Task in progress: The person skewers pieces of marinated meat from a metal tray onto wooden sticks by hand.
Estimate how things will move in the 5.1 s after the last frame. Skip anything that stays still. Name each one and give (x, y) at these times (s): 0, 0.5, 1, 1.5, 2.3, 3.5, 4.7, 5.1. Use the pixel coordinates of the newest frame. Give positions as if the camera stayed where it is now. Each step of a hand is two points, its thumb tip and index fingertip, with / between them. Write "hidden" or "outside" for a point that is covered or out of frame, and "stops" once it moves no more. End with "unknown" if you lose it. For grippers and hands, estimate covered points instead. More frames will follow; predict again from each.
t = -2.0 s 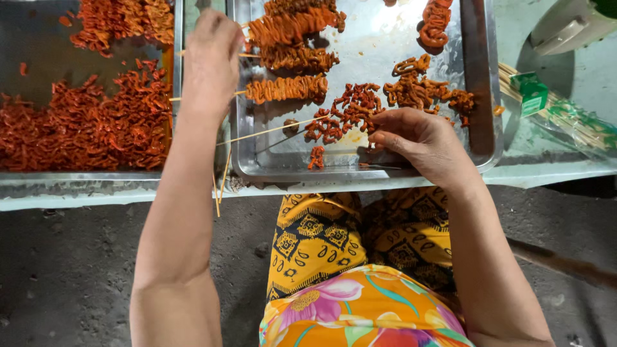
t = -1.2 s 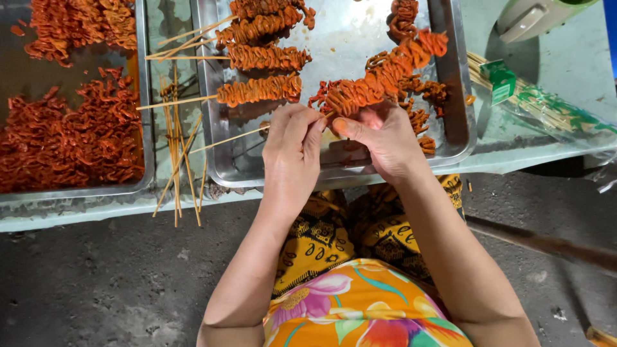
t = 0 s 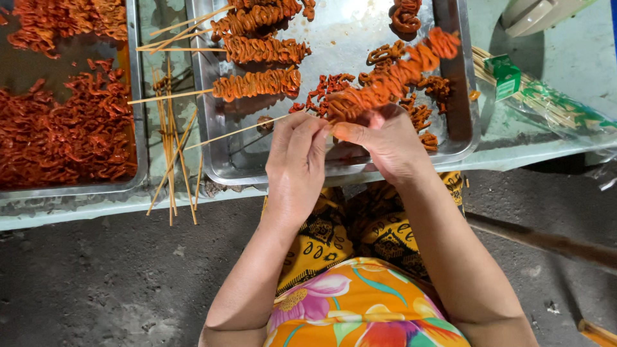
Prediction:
wooden skewer of bright orange meat: (388, 83) (396, 85) (388, 86) (385, 87) (382, 91) (374, 105) (351, 97) (303, 57)
left hand: (325, 130)/(320, 121) (326, 134)/(321, 124) (329, 136)/(326, 128) (333, 135)/(333, 123) (332, 139)/(333, 125) (325, 147)/(327, 135) (310, 129)/(309, 123) (279, 109)/(278, 102)
right hand: (344, 134)/(345, 100) (345, 124)/(352, 88) (373, 102)/(369, 90) (363, 104)/(364, 89) (380, 90)/(367, 81) (436, 69)/(412, 58) (409, 85)/(399, 73) (401, 113)/(404, 103)

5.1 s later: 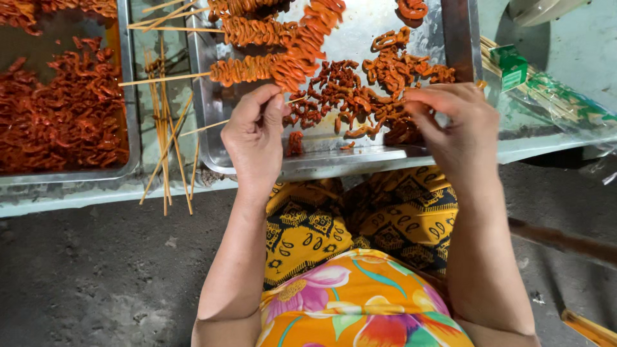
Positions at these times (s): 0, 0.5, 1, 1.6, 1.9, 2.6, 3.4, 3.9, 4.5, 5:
wooden skewer of bright orange meat: (306, 43) (320, 57) (320, 60) (334, 73) (338, 75) (356, 90) (363, 96) stops
long strip of marinated meat: (390, 106) (375, 97) (400, 97) (398, 99) (397, 96) (412, 74) (423, 77) (426, 77) (424, 76) (414, 72)
left hand: (280, 98)/(279, 91) (287, 106)/(284, 97) (289, 109)/(286, 98) (297, 113)/(294, 104) (299, 113)/(297, 103) (312, 120)/(312, 112) (318, 124)/(316, 115) stops
right hand: (407, 104)/(410, 93) (388, 94)/(389, 83) (414, 76)/(405, 72) (416, 91)/(420, 65) (414, 95)/(411, 75) (423, 76)/(430, 56) (439, 57)/(438, 46) (439, 58)/(441, 47) (437, 59)/(430, 49) (427, 62)/(422, 50)

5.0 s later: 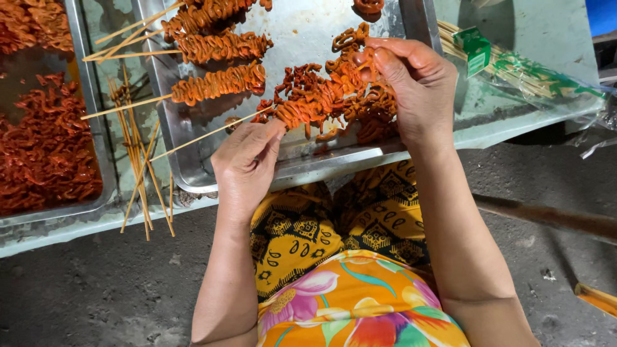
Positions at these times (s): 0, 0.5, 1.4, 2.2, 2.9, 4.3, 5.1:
wooden skewer of bright orange meat: (318, 97) (319, 98) (324, 98) (324, 96) (321, 95) (288, 68) (283, 63)
long strip of marinated meat: (367, 66) (369, 74) (378, 68) (378, 66) (369, 68) (315, 33) (306, 27)
left hand: (280, 131)/(279, 121) (280, 130)/(279, 120) (281, 131)/(280, 122) (279, 128)/(279, 122) (279, 130)/(276, 118) (256, 120)/(251, 114) (252, 118)/(248, 111)
right hand: (378, 54)/(372, 42) (382, 55)/(375, 47) (401, 52)/(397, 40) (395, 50)/(395, 44) (388, 54)/(383, 46) (381, 65)/(388, 46) (316, 120)/(317, 115)

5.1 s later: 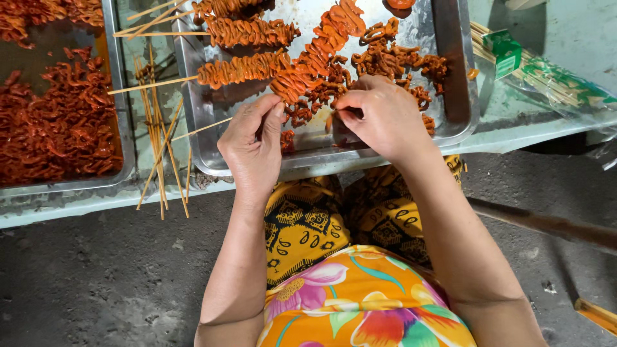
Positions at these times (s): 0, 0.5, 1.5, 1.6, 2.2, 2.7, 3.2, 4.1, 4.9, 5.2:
wooden skewer of bright orange meat: (317, 53) (321, 56) (329, 65) (326, 63) (348, 92) (348, 92) (351, 93) (347, 84) (355, 87) (356, 87)
long strip of marinated meat: (344, 18) (349, 24) (360, 35) (358, 31) hidden hidden hidden hidden hidden hidden
curled strip of marinated meat: (351, 128) (351, 128) (349, 116) (348, 115) (402, 80) (405, 70) (404, 65) (425, 59) (419, 61) (418, 57)
left hand: (281, 105)/(277, 97) (284, 106)/(281, 98) (290, 109)/(286, 102) (289, 108)/(284, 101) (303, 120)/(300, 113) (303, 119)/(300, 110) (306, 120)/(305, 113) (297, 119)/(295, 111) (303, 121)/(300, 113) (304, 119)/(301, 110)
right hand: (341, 114)/(342, 109) (392, 80)/(396, 68) (350, 128)/(352, 121) (354, 116)/(354, 107) (416, 59)/(412, 50) (421, 55)/(417, 47) (408, 64)/(414, 53) (440, 52)/(440, 48) (426, 59)/(432, 46) (419, 61)/(433, 50)

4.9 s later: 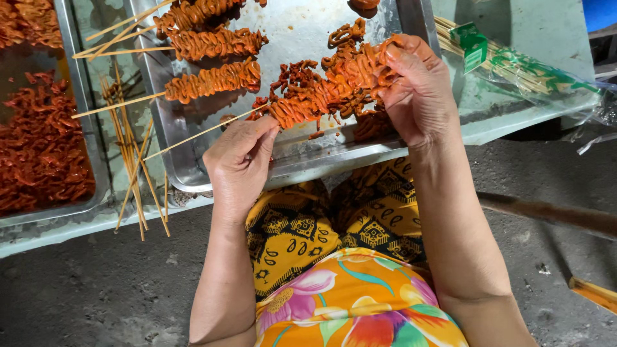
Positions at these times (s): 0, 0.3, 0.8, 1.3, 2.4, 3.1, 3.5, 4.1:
wooden skewer of bright orange meat: (325, 91) (325, 90) (326, 85) (326, 86) (321, 85) (305, 69) (307, 62) (324, 77)
curled strip of marinated meat: (386, 60) (384, 56) (380, 55) (379, 58) (364, 53) (339, 30) (343, 22) hidden
left hand: (275, 128)/(272, 120) (275, 127)/(271, 118) (273, 124)/(270, 115) (273, 125)/(269, 116) (273, 125)/(267, 118) (265, 120)/(258, 113) (263, 122)/(256, 114) (273, 126)/(266, 120)
right hand: (393, 57)/(399, 44) (387, 59)/(400, 47) (396, 47)/(387, 44) (392, 51)/(389, 48) (376, 69)/(370, 67) (346, 121)/(342, 116) (341, 122)/(341, 116) (307, 100)/(308, 75)

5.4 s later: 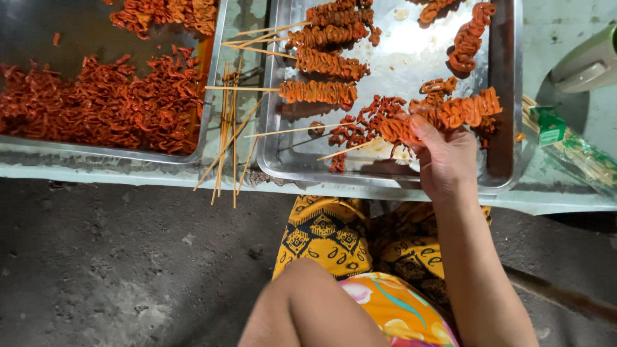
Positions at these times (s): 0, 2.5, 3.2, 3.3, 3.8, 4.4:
wooden skewer of bright orange meat: (436, 118) (445, 115) (446, 116) (445, 114) (447, 109) (442, 114)
wooden skewer of brownish orange meat: hidden outside (334, 83) stops
left hand: (447, 261)/(458, 248) outside (274, 74)/(285, 50) (298, 80)/(306, 56) (371, 135)/(372, 128) (364, 142)/(371, 130)
right hand: (418, 122)/(425, 106) (427, 127)/(423, 114) (426, 127)/(423, 109) (424, 129)/(424, 107) (422, 127)/(424, 102) (429, 122)/(432, 95)

